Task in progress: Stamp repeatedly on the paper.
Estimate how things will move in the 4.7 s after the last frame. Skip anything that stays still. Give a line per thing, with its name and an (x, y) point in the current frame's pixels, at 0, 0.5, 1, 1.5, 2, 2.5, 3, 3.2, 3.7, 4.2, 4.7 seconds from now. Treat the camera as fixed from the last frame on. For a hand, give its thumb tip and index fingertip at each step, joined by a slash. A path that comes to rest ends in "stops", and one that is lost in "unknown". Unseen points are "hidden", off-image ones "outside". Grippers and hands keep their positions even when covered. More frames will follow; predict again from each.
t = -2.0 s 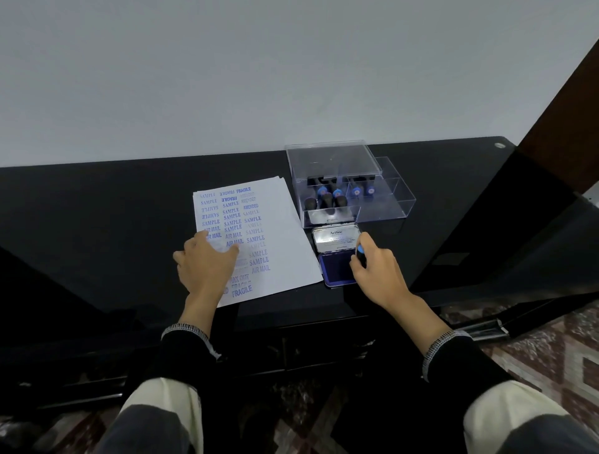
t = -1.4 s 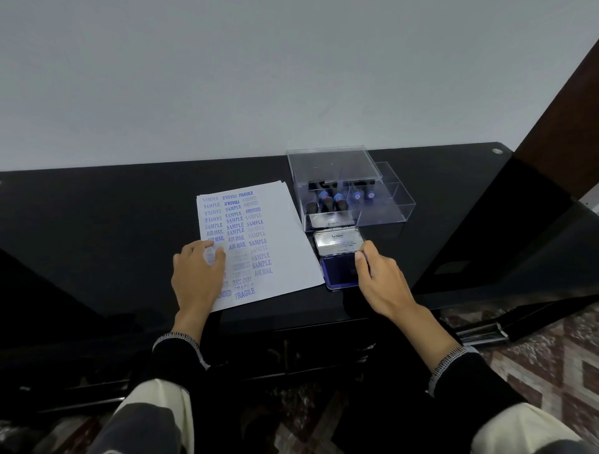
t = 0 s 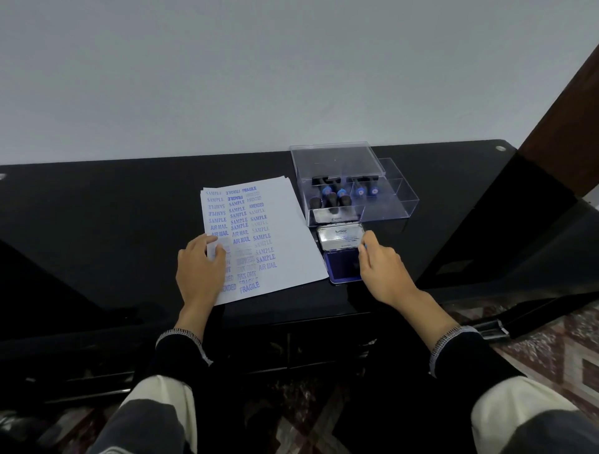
black rubber stamp with blue cap: hidden hidden (355, 250) (325, 248) (291, 246) (267, 261) (267, 263) stops
left hand: (218, 245)/(215, 239) (211, 246)/(212, 233) (213, 246)/(213, 234) (220, 248)/(216, 237) (242, 269)/(246, 259) (250, 276)/(256, 266) (250, 275)/(257, 269) (249, 274)/(257, 268) (211, 258)/(211, 247) (216, 257)/(205, 246) (219, 257)/(208, 245)
right hand: (360, 245)/(364, 253) (361, 248)/(365, 255) (351, 248)/(356, 251) (351, 247)/(353, 246) (285, 238)/(289, 242) (258, 255)/(264, 258) (257, 257)/(263, 257) (258, 257)/(264, 256) (260, 261)/(267, 261) stops

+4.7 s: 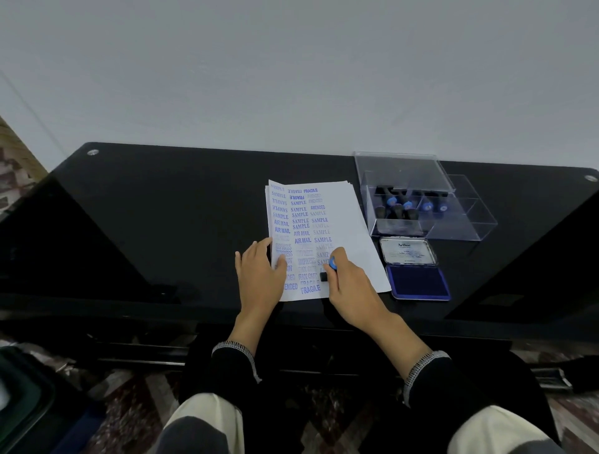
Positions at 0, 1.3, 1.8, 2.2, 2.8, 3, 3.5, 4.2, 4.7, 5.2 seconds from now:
right hand: (325, 266)/(332, 269) (324, 256)/(331, 257) (326, 266)/(333, 269) (325, 265)/(331, 269) (324, 259)/(331, 260) (325, 266)/(330, 267) (324, 265)/(330, 267) (324, 265)/(331, 266) (323, 259)/(330, 258) (323, 269)/(331, 269)

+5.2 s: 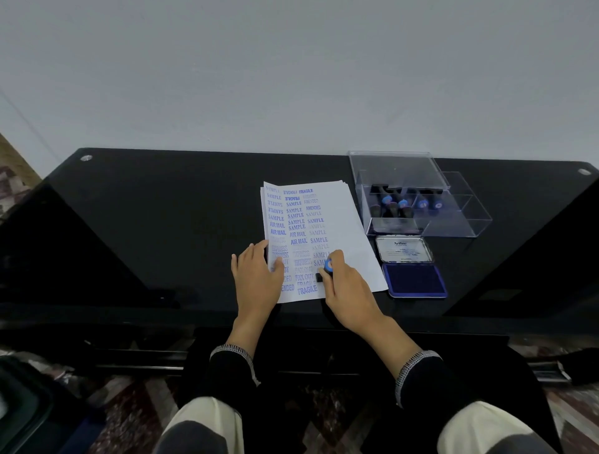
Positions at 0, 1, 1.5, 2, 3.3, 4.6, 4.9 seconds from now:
black rubber stamp with blue cap: (327, 270) (373, 254) (357, 256) (411, 235) (368, 193) stops
black rubber stamp with blue cap: (386, 201) (386, 201) (386, 201) (386, 201) hidden (457, 259) (435, 257)
left hand: (278, 256)/(268, 241) (275, 255)/(273, 238) (277, 256)/(273, 246) (314, 251)/(308, 236) (342, 240)/(336, 228) (405, 299)/(388, 252) (400, 293)/(389, 252)
right hand: (319, 270)/(327, 269) (378, 244)/(376, 249) (363, 245)/(360, 254) (399, 231)/(397, 227) (373, 184)/(370, 186) (442, 248)/(447, 264) (421, 251)/(430, 260)

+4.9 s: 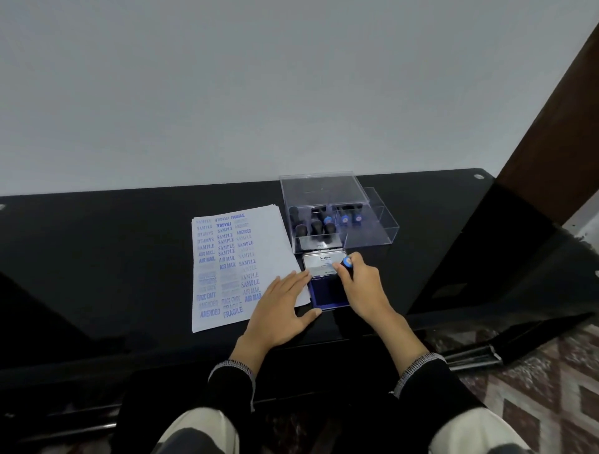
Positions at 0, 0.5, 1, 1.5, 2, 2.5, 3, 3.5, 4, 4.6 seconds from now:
black rubber stamp with blue cap: (347, 268) (336, 273) (335, 273) (337, 270) (341, 276) (340, 272) stops
left hand: (321, 305)/(311, 268) (321, 305)/(310, 267) (321, 304)/(310, 267) (321, 305)/(310, 267) (320, 305)/(310, 267) (294, 280)/(297, 263) (217, 290)/(229, 264) (224, 289)/(226, 268) (227, 289)/(226, 269) (242, 298)/(239, 287)

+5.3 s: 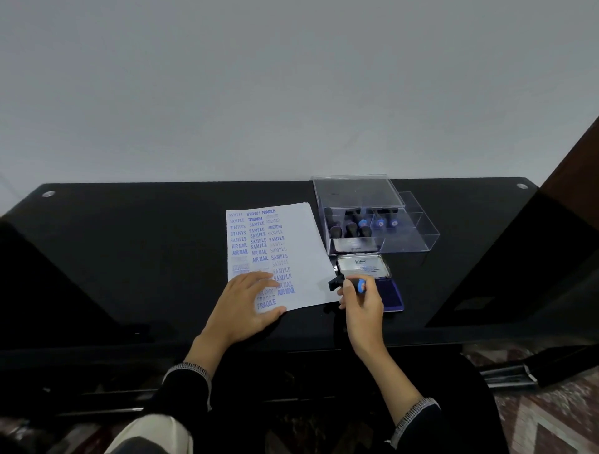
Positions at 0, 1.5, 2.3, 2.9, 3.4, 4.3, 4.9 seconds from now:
black rubber stamp with blue cap: (346, 283) (291, 288) stops
left hand: (283, 307)/(278, 283) (273, 292)/(263, 275) (253, 281)/(248, 270) (229, 276)/(230, 273) (229, 276)/(229, 284) stops
right hand: (347, 282)/(345, 284) (281, 282)/(294, 289) stops

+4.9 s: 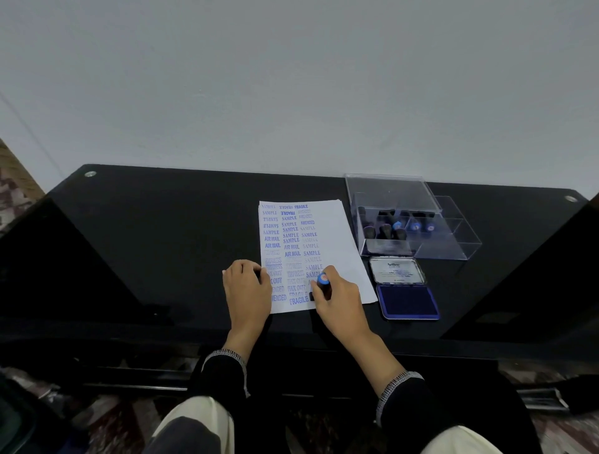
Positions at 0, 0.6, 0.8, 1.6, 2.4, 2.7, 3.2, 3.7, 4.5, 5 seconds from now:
black rubber stamp with blue cap: (323, 286) (353, 277) (351, 279) (451, 287) (422, 293) stops
left hand: (262, 268)/(262, 273) (262, 269)/(263, 273) (261, 269)/(263, 273) (368, 296)/(370, 287) (390, 311)/(380, 279) (390, 312)/(380, 279) (357, 282)/(359, 271) (283, 270)/(261, 258) (272, 268)/(277, 264) (271, 280)/(258, 251)
right hand: (313, 282)/(323, 286) (353, 264)/(353, 277) (351, 266)/(349, 277) (435, 275)/(436, 284) (417, 294)/(424, 294) (422, 292)/(428, 300) (418, 293)/(422, 295) stops

